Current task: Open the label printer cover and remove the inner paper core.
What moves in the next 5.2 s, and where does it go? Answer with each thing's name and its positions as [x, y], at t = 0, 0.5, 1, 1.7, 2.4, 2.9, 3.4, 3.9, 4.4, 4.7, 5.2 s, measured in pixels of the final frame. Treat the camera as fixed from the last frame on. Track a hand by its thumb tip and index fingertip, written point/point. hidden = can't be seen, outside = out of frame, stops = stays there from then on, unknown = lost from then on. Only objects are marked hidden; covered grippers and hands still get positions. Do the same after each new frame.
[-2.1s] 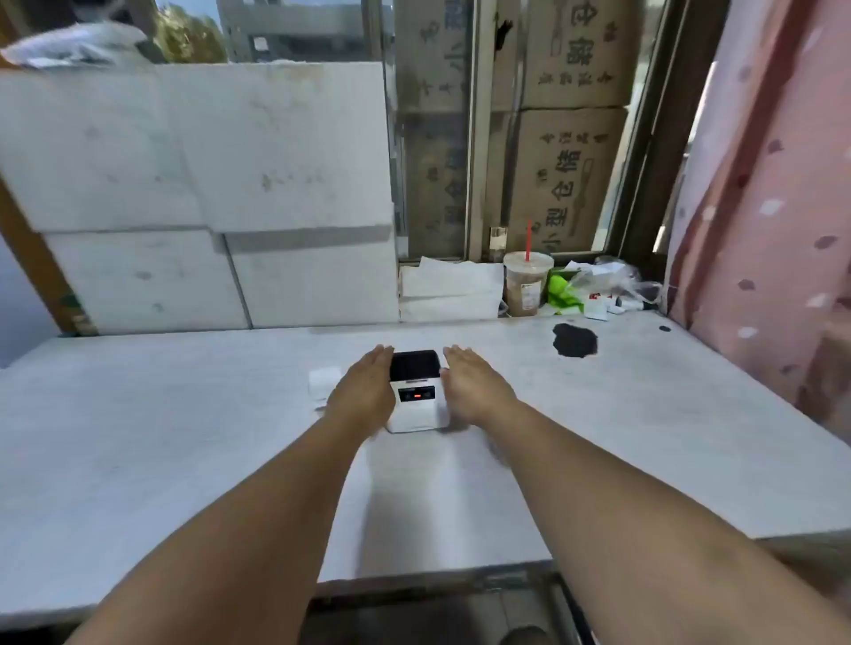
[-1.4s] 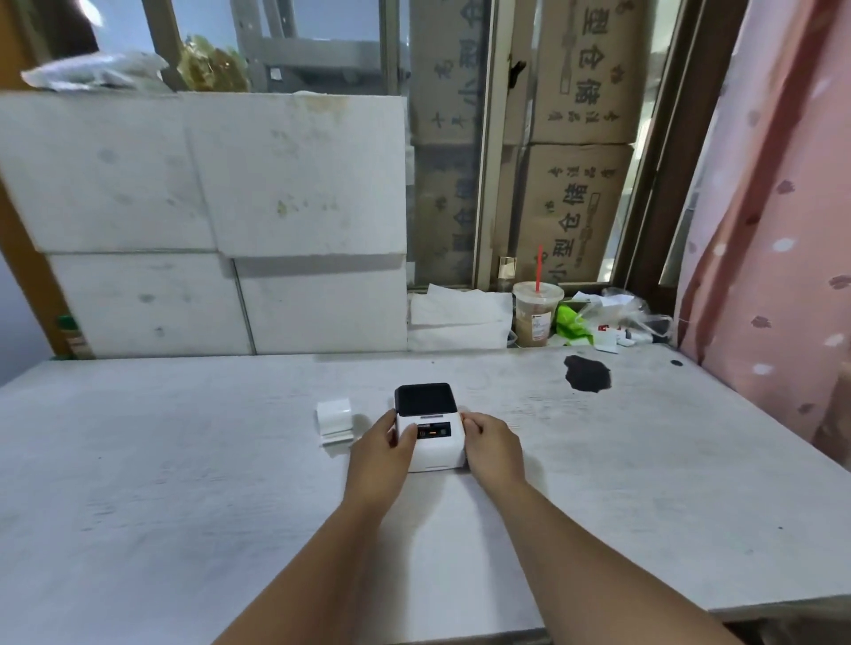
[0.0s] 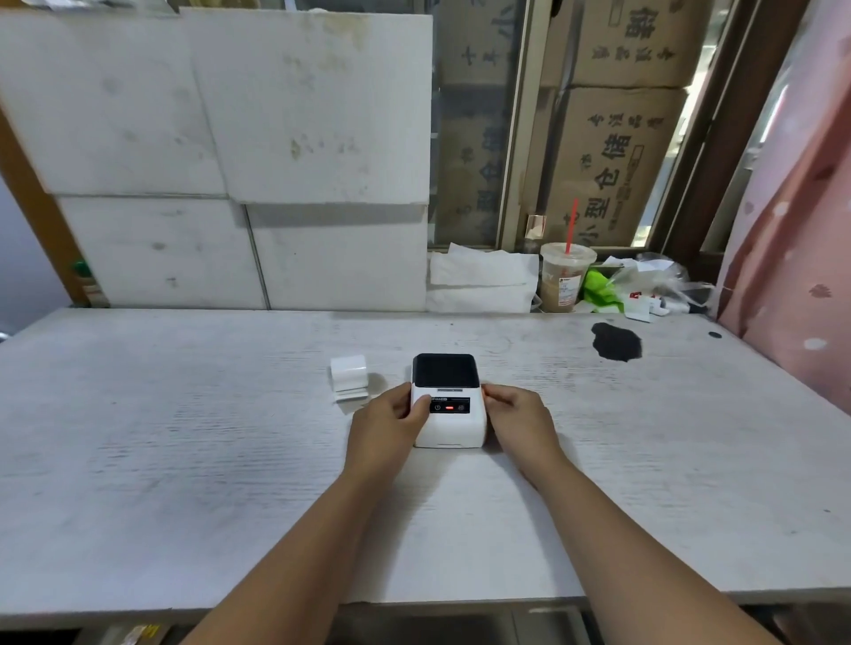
white label printer with black cover: [447, 400] [449, 398] [447, 401] [451, 403] [465, 415] [467, 417] [459, 417] [460, 417] [461, 417] [460, 418] [454, 407]
small white paper core: hidden hidden hidden hidden hidden hidden hidden hidden hidden [444, 393] [502, 370]
left hand: [427, 395]/[438, 401] [428, 390]/[435, 394] [421, 383]/[423, 387] [428, 394]/[423, 360] [445, 401]/[435, 355] [445, 404]/[454, 381] [452, 412]/[460, 397] [442, 393]/[452, 387] [432, 396]/[444, 388] [438, 397]/[440, 393] [436, 398]/[447, 385]
right hand: [484, 399]/[461, 389] [481, 398]/[461, 389] [485, 381]/[475, 387] [480, 385]/[481, 362] [487, 397]/[490, 347] [490, 403]/[480, 364] [473, 389]/[451, 388] [443, 395]/[435, 402] [449, 395]/[453, 403] [440, 387]/[440, 387] [507, 360]/[505, 349]

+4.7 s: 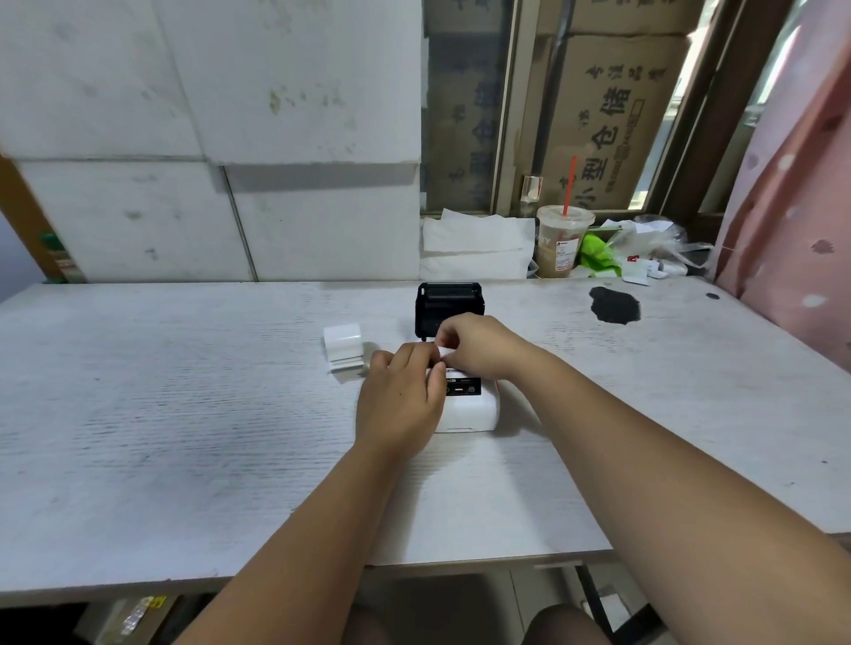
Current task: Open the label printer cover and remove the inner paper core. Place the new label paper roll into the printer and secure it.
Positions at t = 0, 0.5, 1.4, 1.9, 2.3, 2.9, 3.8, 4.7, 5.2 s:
white label paper roll: [343, 344] [343, 344] [343, 344] [343, 344] [352, 340] [360, 329] [408, 307] [410, 322] [425, 328]
small white paper core: [445, 352] [507, 327] [506, 358] stops
left hand: [437, 363]/[438, 360] [435, 364]/[445, 351] [415, 354]/[410, 335] [347, 341]/[316, 310] [345, 352]/[339, 316] [366, 343]/[353, 317] [417, 343]/[399, 300] [427, 338]/[388, 292] [441, 340]/[400, 290]
right hand: [438, 353]/[438, 353] [506, 324]/[503, 313] [532, 360]/[516, 328] [518, 347]/[509, 336] [519, 345]/[509, 338] [519, 344]/[507, 338] [409, 313]/[428, 288] [429, 313]/[425, 303] [476, 303]/[468, 297]

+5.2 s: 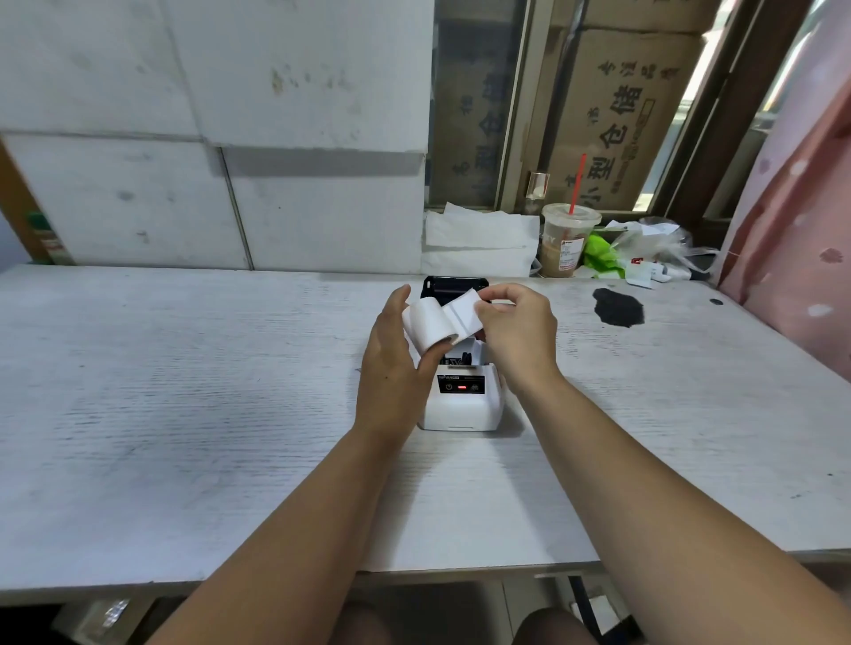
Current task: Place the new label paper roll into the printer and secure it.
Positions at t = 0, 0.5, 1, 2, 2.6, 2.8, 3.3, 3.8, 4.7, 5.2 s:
white label paper roll: [429, 324] [412, 329] [409, 326] [457, 328] [458, 333] [465, 334] [459, 344] stops
left hand: [444, 337]/[403, 284] [426, 346]/[391, 284] [399, 312]/[410, 280] [436, 348]/[454, 347] [438, 357]/[453, 360] [433, 358]/[447, 352] [438, 356]/[450, 347] [439, 358]/[436, 330] [440, 336]/[436, 325] [459, 361]/[453, 323]
right hand: [482, 301]/[473, 294] [430, 310]/[426, 301] [406, 336]/[406, 285] [447, 338]/[441, 307] [452, 348]/[439, 324] [461, 351]/[444, 329] [468, 353]/[438, 344] [461, 357]/[444, 337] [501, 332]/[492, 332] [476, 319]/[471, 299]

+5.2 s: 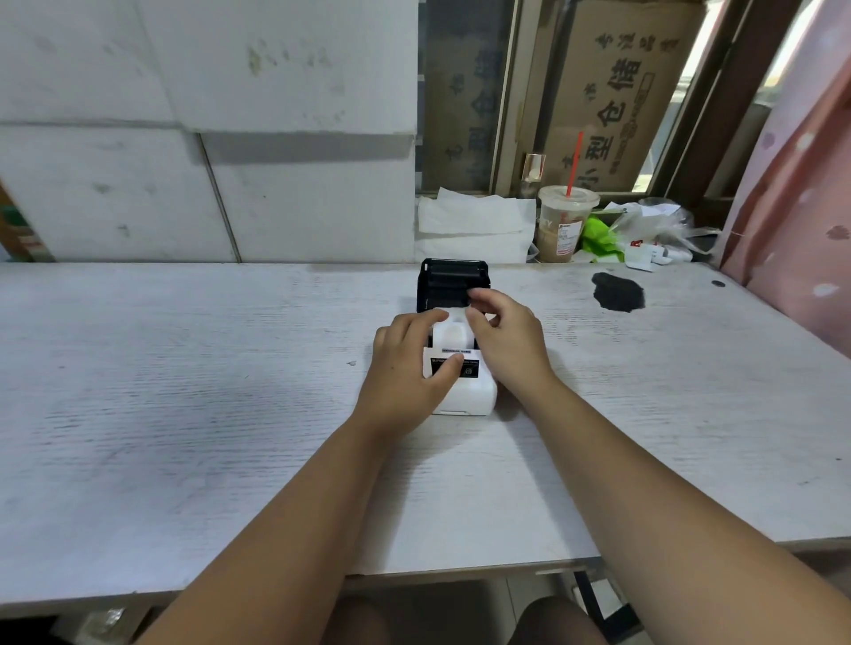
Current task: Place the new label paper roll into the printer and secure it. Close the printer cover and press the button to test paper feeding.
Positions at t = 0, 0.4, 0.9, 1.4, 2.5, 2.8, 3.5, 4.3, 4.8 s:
left hand: [454, 352]/[447, 312] [455, 356]/[432, 301] [448, 342]/[425, 294] [436, 344]/[428, 302] [432, 342]/[440, 341] [431, 342]/[433, 344] [426, 342]/[429, 347] [438, 342]/[435, 351] [433, 337]/[438, 336]
right hand: [471, 308]/[466, 287] [468, 308]/[453, 299] [466, 316]/[451, 308] [476, 327]/[462, 319] [460, 340]/[446, 327] [490, 254]/[492, 233] [450, 292]/[445, 294] [452, 312]/[450, 298] [455, 324]/[452, 301]

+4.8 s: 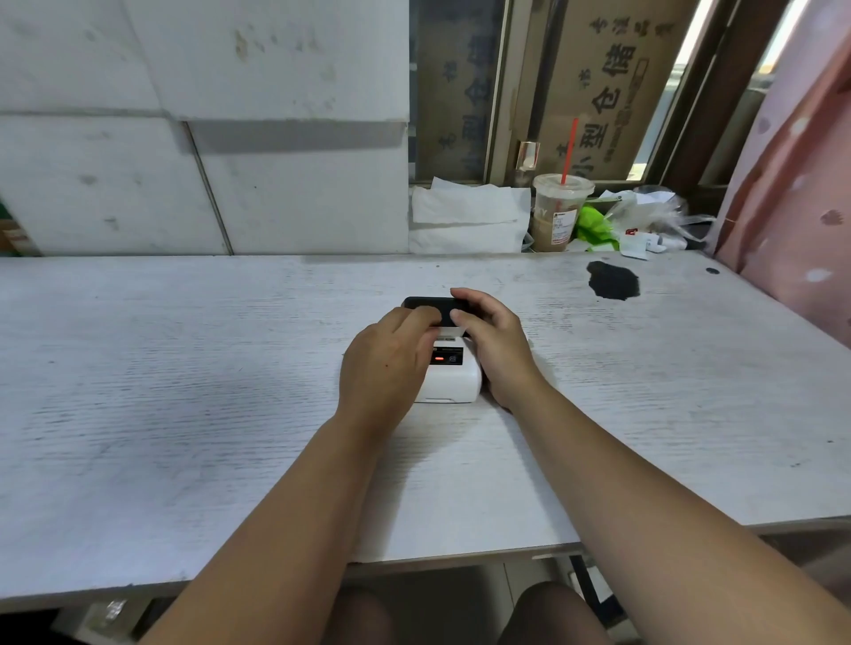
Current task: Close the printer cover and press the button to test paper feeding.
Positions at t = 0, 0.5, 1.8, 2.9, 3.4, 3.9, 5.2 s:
left hand: [428, 326]/[433, 325] [422, 330]/[428, 330] [415, 318]/[406, 296] [418, 316]/[410, 291] [408, 348]/[414, 311] [437, 351]/[423, 312] [438, 357]/[430, 318]
right hand: [450, 313]/[447, 290] [450, 316]/[447, 290] [446, 320]/[440, 293] [481, 308]/[471, 311] [465, 343]/[463, 313] [465, 351]/[471, 314] [461, 357]/[469, 315]

